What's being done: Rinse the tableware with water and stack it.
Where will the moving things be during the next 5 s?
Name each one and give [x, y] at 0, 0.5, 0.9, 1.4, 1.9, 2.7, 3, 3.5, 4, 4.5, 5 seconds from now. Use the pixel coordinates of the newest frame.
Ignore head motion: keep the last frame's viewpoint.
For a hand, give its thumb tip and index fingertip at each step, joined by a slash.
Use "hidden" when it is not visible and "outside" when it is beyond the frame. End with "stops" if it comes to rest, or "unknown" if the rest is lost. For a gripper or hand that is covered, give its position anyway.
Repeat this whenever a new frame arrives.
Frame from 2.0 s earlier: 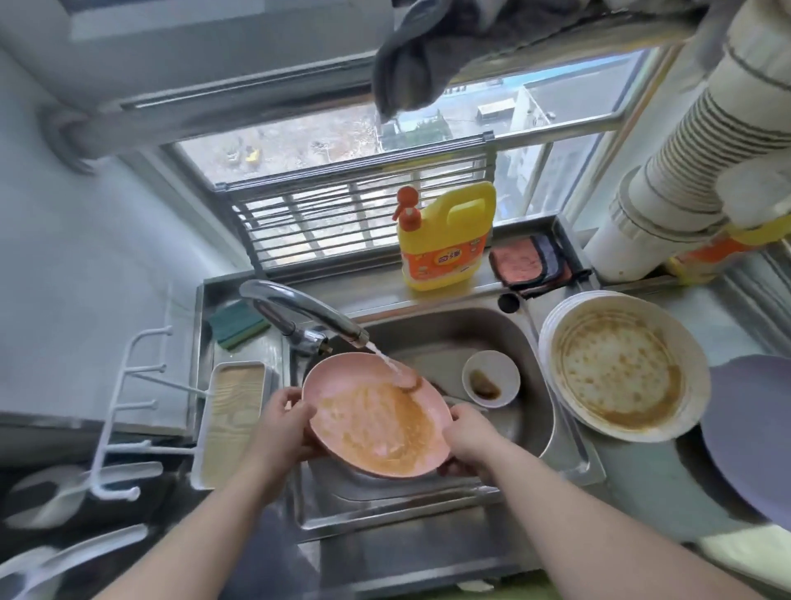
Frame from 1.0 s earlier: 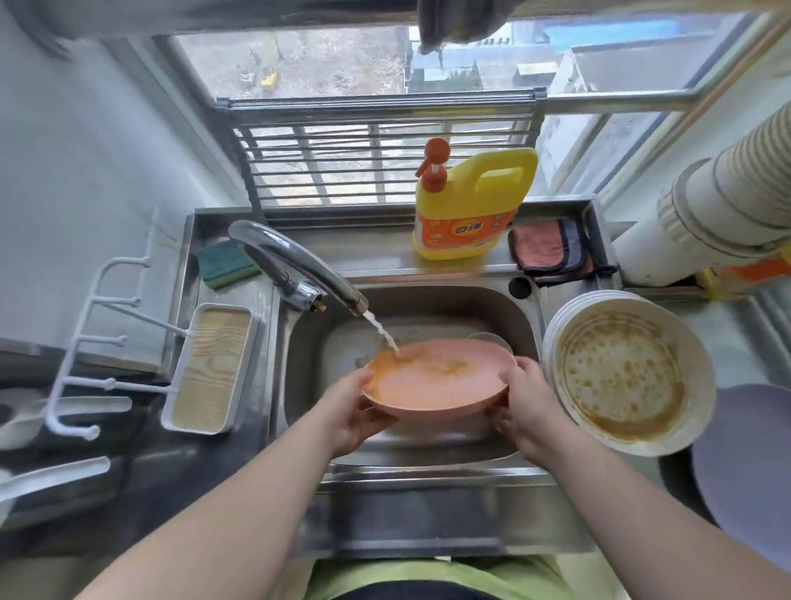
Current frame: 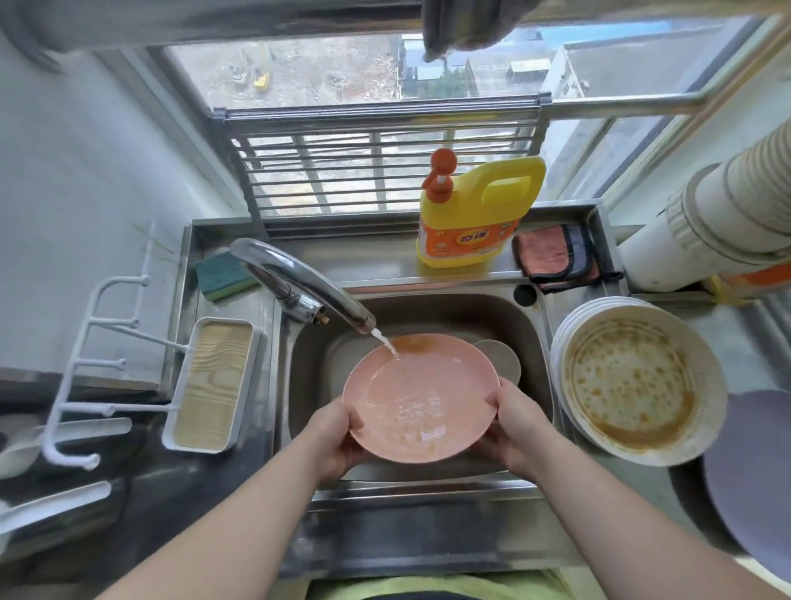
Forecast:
pink plate: [421, 398] [451, 375] [413, 367] [358, 381] [350, 376] [346, 372] [394, 360] [480, 379] [407, 400] [393, 373] [440, 394]
left hand: [355, 438]/[370, 407] [381, 421]/[392, 380] [351, 355]/[356, 355] [324, 443]/[332, 391] [321, 437]/[324, 383] [294, 412]/[305, 361] [336, 371]/[342, 359] [412, 350]/[435, 365] [345, 353]/[354, 374] [314, 345]/[348, 350] [379, 378]/[407, 394]
right hand: [488, 401]/[472, 378] [518, 401]/[498, 358] [476, 366]/[464, 367] [438, 348]/[408, 379] [389, 337]/[378, 341] [420, 323]/[402, 343] [464, 324]/[448, 335] [556, 346]/[541, 355] [459, 421]/[453, 426] [469, 364]/[450, 378] [527, 367]/[519, 363]

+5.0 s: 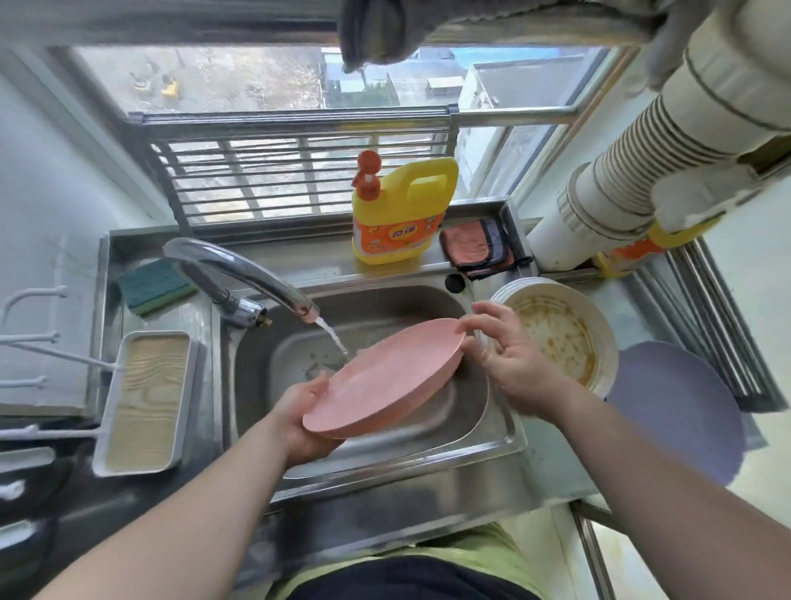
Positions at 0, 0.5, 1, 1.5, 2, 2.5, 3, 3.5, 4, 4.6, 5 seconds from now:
pink plate: [387, 377] [375, 373] [319, 359] [375, 349] [424, 361] [357, 404] [364, 369] [376, 376] [327, 381] [402, 367] [365, 390]
left hand: [328, 372]/[356, 385] [285, 380]/[314, 388] [276, 399]/[295, 405] [306, 364]/[326, 364] [357, 330]/[375, 338] [277, 368]/[298, 382] [281, 352]/[324, 365] [323, 389]/[341, 365] [273, 435]/[281, 383] [327, 370]/[372, 379] [289, 358]/[313, 361]
right hand: [459, 338]/[452, 337] [369, 341]/[390, 361] [342, 310]/[332, 321] [431, 327]/[414, 325] [489, 338]/[482, 347] [417, 381]/[407, 381] [406, 340]/[408, 330] [443, 350]/[425, 352] [386, 352]/[377, 364] [458, 302]/[438, 312] [438, 371]/[416, 380]

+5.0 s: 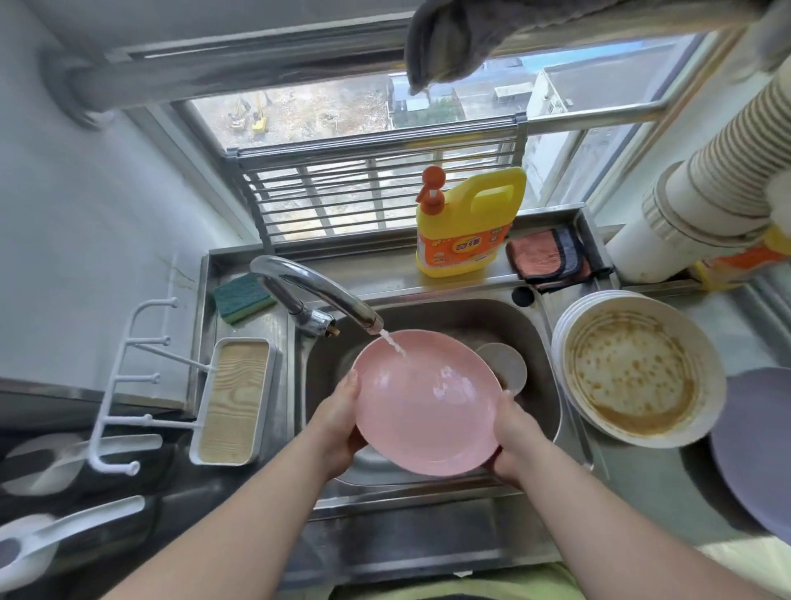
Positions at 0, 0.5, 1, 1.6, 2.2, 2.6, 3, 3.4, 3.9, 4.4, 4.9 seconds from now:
pink plate: [428, 403] [389, 367] [459, 375] [480, 415] [593, 402] outside outside outside stops
cream-colored plate: [641, 371] [641, 371] [641, 371] [641, 371] [641, 371] [641, 371] [641, 371] [641, 371] [642, 380] [517, 364] [372, 381]
left hand: [355, 368]/[377, 371] [320, 385]/[334, 362] [424, 384]/[433, 396] [421, 469]/[439, 475] [511, 393]/[518, 404] [747, 445]/[723, 406] [758, 437]/[732, 395] [571, 358]/[548, 337] [557, 386]/[548, 380] [445, 330]/[463, 338] [312, 329]/[316, 326]
right hand: [504, 389]/[481, 397] [469, 324]/[448, 337] [518, 310]/[505, 309] [523, 345]/[519, 367] [719, 384]/[693, 359] outside outside [770, 391]/[751, 377] [738, 375]/[736, 369] [605, 334]/[589, 339] [446, 373]/[434, 379]

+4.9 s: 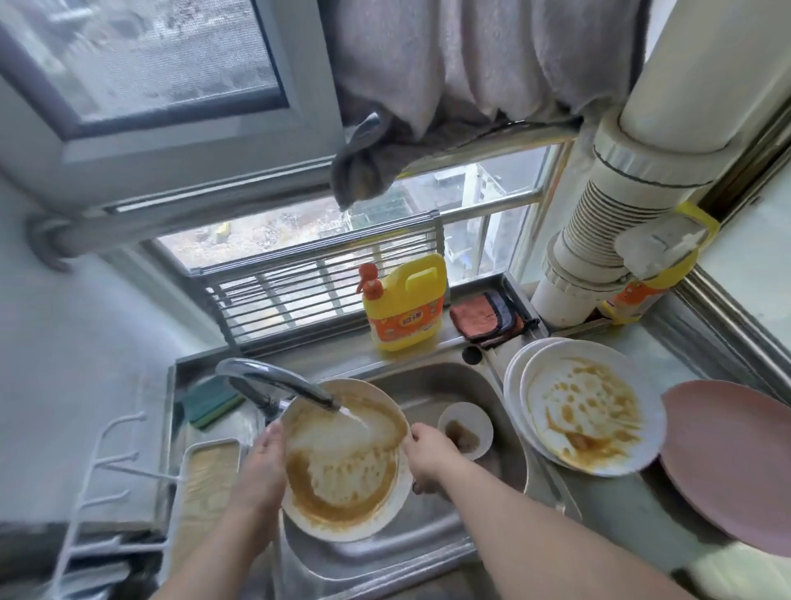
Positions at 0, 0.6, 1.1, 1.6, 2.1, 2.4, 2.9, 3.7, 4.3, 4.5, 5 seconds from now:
cream-colored plate: [342, 460] [399, 440] [407, 467] [351, 453] [414, 452] [394, 459] [346, 448] [430, 440] [415, 478] [398, 472] [367, 474]
left hand: [279, 418]/[284, 415] [339, 457]/[357, 460] [353, 458]/[364, 465] [301, 475]/[299, 441] [379, 467]/[396, 474] [339, 444]/[356, 452] [292, 485]/[299, 437] [386, 439]/[397, 453] [374, 520]/[393, 525] [347, 508]/[362, 489] [307, 479]/[314, 438]
right hand: [412, 439]/[402, 447] [437, 383]/[431, 382] [478, 453]/[467, 463] [403, 442]/[402, 415] [461, 403]/[452, 398] [464, 449]/[451, 460] [405, 431]/[395, 421] [484, 395]/[486, 415] [465, 431]/[460, 441] [453, 433]/[442, 440] [424, 470]/[413, 457]

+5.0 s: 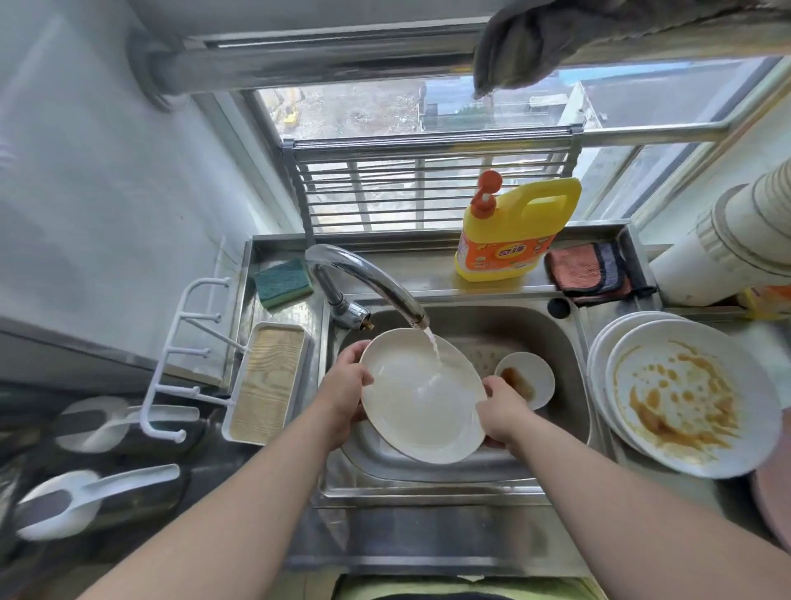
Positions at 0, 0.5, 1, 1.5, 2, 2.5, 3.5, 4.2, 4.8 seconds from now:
cream-colored plate: [424, 396] [467, 378] [460, 357] [398, 374] [465, 402] [489, 353] [488, 383] [411, 385] [470, 377]
left hand: [367, 385]/[379, 349] [416, 380]/[423, 380] [400, 345]/[412, 326] [363, 331]/[359, 324] [399, 404]/[409, 397] [419, 344]/[425, 343] [424, 387]/[419, 407] [348, 393]/[385, 411] [401, 368]/[415, 388]
right hand: [479, 408]/[470, 393] [528, 349]/[519, 342] [525, 358]/[520, 347] [437, 389]/[430, 384] [525, 376]/[519, 382] [562, 347]/[551, 336] [556, 369]/[553, 381] [456, 362]/[465, 370] [538, 372]/[532, 385]

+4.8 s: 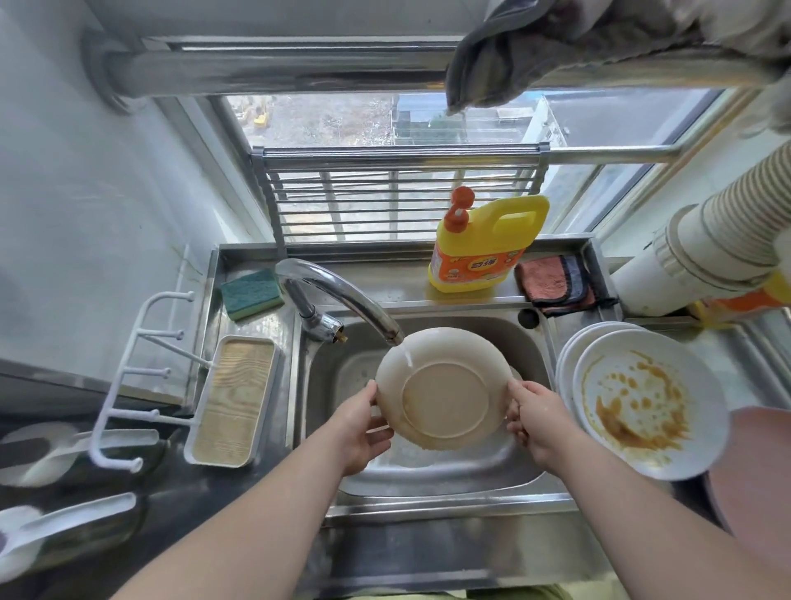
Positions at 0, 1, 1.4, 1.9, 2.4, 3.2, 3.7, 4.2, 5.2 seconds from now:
cream-colored plate: [444, 388] [410, 368] [362, 381] [387, 389] [467, 389] [344, 379] [443, 392] [463, 395] [490, 398]
left hand: [375, 381]/[390, 401] [366, 331]/[375, 341] [298, 390]/[323, 397] [341, 403]/[366, 422] [397, 352]/[410, 362] [276, 376]/[300, 371] [398, 410]/[423, 415] [401, 409]/[423, 368] [434, 357]/[435, 346]
right hand: [510, 382]/[504, 396] [463, 383]/[447, 393] [419, 352]/[413, 360] [425, 337]/[416, 351] [538, 374]/[520, 372] [399, 330]/[392, 334] [491, 336]/[487, 357] [518, 428]/[505, 402] [551, 435]/[527, 403]

